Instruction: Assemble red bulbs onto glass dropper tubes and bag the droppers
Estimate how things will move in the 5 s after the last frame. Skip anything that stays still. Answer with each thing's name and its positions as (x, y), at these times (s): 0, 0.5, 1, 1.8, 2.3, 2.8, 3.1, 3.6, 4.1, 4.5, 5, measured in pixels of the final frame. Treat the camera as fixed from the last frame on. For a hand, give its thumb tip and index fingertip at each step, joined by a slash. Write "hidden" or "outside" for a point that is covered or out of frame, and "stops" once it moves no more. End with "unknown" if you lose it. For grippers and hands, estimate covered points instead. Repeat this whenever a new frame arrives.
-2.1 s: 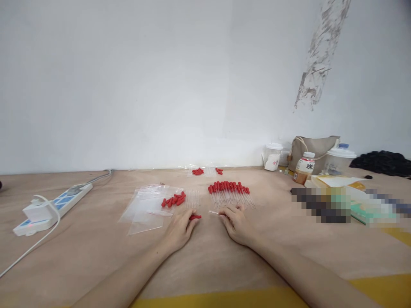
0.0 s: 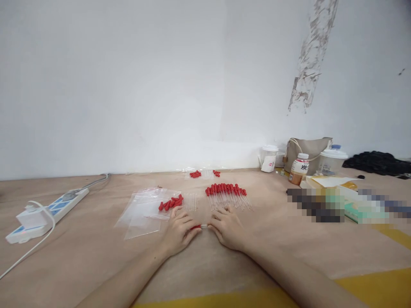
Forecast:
red rubber bulb: (196, 227) (235, 199) (222, 191) hidden hidden hidden hidden hidden hidden hidden hidden
red rubber bulb: hidden hidden hidden hidden hidden (186, 201) (185, 201) (188, 206) (194, 219) (194, 222) (195, 227)
glass dropper tube: hidden hidden hidden hidden hidden (222, 202) (222, 204) (218, 208) (207, 219) (205, 221) (206, 226)
left hand: (201, 229)/(203, 228) (177, 215)/(178, 212) (178, 216)/(178, 214) (173, 208)/(171, 200) (182, 206)/(177, 194) (189, 201)/(188, 199) (189, 201)/(188, 203) (190, 209)/(190, 210) (196, 222)/(198, 221) (197, 223)/(199, 225) (199, 228)/(199, 232)
right hand: (211, 226)/(212, 229) (230, 198)/(232, 205) (221, 191)/(223, 197) (198, 200)/(200, 196) (200, 205)/(200, 202) (226, 209)/(221, 203) (225, 208)/(221, 205) (222, 208)/(220, 210) (214, 220)/(210, 222) (212, 221)/(207, 224) (212, 224)/(211, 229)

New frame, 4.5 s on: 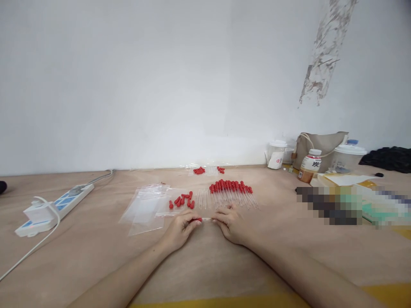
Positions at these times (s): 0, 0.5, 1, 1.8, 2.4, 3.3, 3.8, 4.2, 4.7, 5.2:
red rubber bulb: (197, 220) (199, 225) (198, 224) (240, 187) hidden hidden hidden hidden hidden hidden
red rubber bulb: hidden hidden hidden hidden (172, 204) (169, 198) (194, 216) (196, 216) (199, 224) (200, 227)
glass dropper tube: hidden hidden hidden hidden hidden (216, 198) (213, 214) (209, 215) (209, 222) (208, 227)
left hand: (200, 221)/(203, 223) (203, 226)/(203, 230) (201, 225)/(203, 228) (179, 207)/(181, 203) (174, 206)/(176, 200) (168, 202)/(172, 195) (196, 220)/(194, 220) (199, 218)/(203, 215) (204, 226)/(205, 229) (205, 229)/(204, 231)
right hand: (216, 219)/(211, 222) (216, 223)/(215, 228) (211, 222)/(212, 227) (238, 189)/(238, 193) (211, 198)/(212, 198) (218, 199)/(216, 202) (219, 216)/(215, 218) (216, 218)/(211, 219) (215, 221)/(210, 224) (211, 225)/(211, 231)

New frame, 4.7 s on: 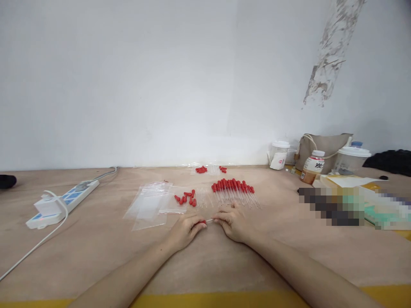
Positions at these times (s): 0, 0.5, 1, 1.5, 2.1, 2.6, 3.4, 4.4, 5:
red rubber bulb: (202, 222) (202, 224) (203, 204) (214, 190) hidden hidden hidden hidden hidden
glass dropper tube: (211, 220) (210, 224) (214, 210) hidden hidden hidden hidden hidden hidden
red rubber bulb: hidden hidden hidden hidden hidden (188, 201) (200, 214) (202, 222) (224, 199)
glass dropper tube: hidden hidden hidden hidden hidden (216, 195) (211, 215) (211, 223) hidden
left hand: (206, 223)/(207, 227) (207, 226)/(206, 228) (194, 209)/(197, 202) (186, 206)/(191, 198) (189, 205)/(191, 205) (185, 205)/(192, 195) (202, 216)/(207, 214) (205, 224)/(205, 226) (183, 204)/(185, 199)
right hand: (217, 219)/(212, 222) (212, 223)/(213, 228) (221, 211)/(221, 215) (213, 193)/(217, 199) (210, 197)/(212, 200) (219, 197)/(216, 198) (219, 216)/(214, 220) (215, 221)/(215, 228) (220, 197)/(222, 205)

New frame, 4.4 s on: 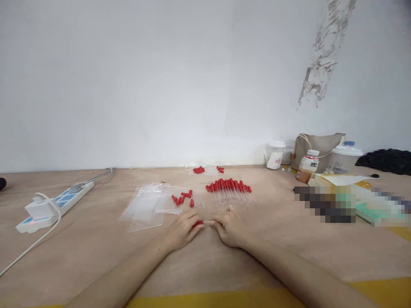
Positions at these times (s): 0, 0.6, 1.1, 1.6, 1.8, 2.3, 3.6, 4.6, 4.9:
red rubber bulb: (199, 222) (221, 198) (210, 190) hidden hidden hidden hidden hidden hidden
red rubber bulb: (192, 204) (192, 204) (192, 204) (190, 203) (189, 203) (188, 208) (201, 223) (200, 218) (229, 197)
glass dropper tube: hidden hidden hidden hidden hidden (212, 194) (211, 221) (209, 218) hidden
left hand: (203, 224)/(202, 226) (181, 204)/(182, 200) (182, 205)/(186, 199) (189, 208)/(191, 206) (189, 207)/(190, 206) (190, 210)/(192, 208) (204, 224)/(205, 226) (201, 219)/(203, 217) (179, 204)/(180, 199)
right hand: (213, 221)/(213, 228) (217, 197)/(219, 205) (211, 193)/(214, 198) (205, 193)/(208, 195) (204, 195)/(207, 197) (214, 190)/(215, 193) (219, 220)/(213, 222) (218, 221)/(217, 224) (225, 197)/(226, 205)

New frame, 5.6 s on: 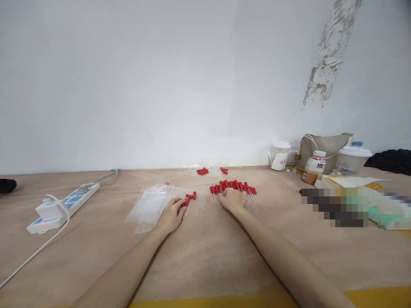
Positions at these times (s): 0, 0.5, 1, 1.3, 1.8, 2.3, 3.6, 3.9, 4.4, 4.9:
red rubber bulb: hidden (180, 202) (181, 202) (196, 220) (204, 218) (205, 221) (206, 229) (205, 221) (220, 195) hidden
glass dropper tube: hidden hidden hidden (210, 193) (226, 211) (217, 221) (217, 228) (216, 221) hidden hidden
left hand: (184, 206)/(188, 201) (179, 205)/(184, 198) (181, 204)/(185, 195) (193, 223)/(202, 221) (205, 218)/(209, 220) (208, 223)/(211, 223) (212, 231)/(212, 232) (210, 223)/(211, 224) (187, 207)/(190, 202) (188, 208)/(195, 202)
right hand: (222, 193)/(224, 198) (208, 196)/(210, 198) (203, 197)/(206, 199) (211, 193)/(213, 197) (233, 213)/(225, 212) (225, 222)/(219, 225) (222, 226)/(221, 233) (220, 222)/(222, 228) (218, 195)/(222, 205) (211, 197)/(213, 201)

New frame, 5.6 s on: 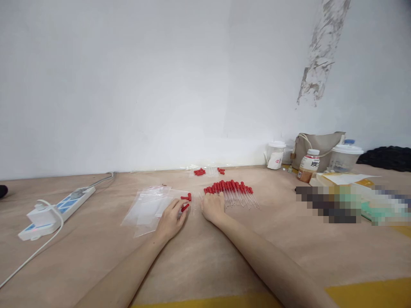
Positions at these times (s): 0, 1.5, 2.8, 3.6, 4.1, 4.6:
red rubber bulb: (185, 207) (207, 228) (205, 220) (228, 201) (214, 191) hidden
glass dropper tube: (202, 204) (216, 227) (216, 222) hidden hidden hidden
left hand: (186, 209)/(190, 203) (210, 230)/(210, 235) (201, 221)/(205, 216) (180, 208)/(182, 206) (178, 208)/(178, 210) (176, 204)/(181, 201)
right hand: (204, 200)/(206, 201) (224, 223)/(217, 226) (221, 223)/(221, 227) (224, 200)/(226, 208) (213, 193)/(215, 199) (201, 198)/(203, 202)

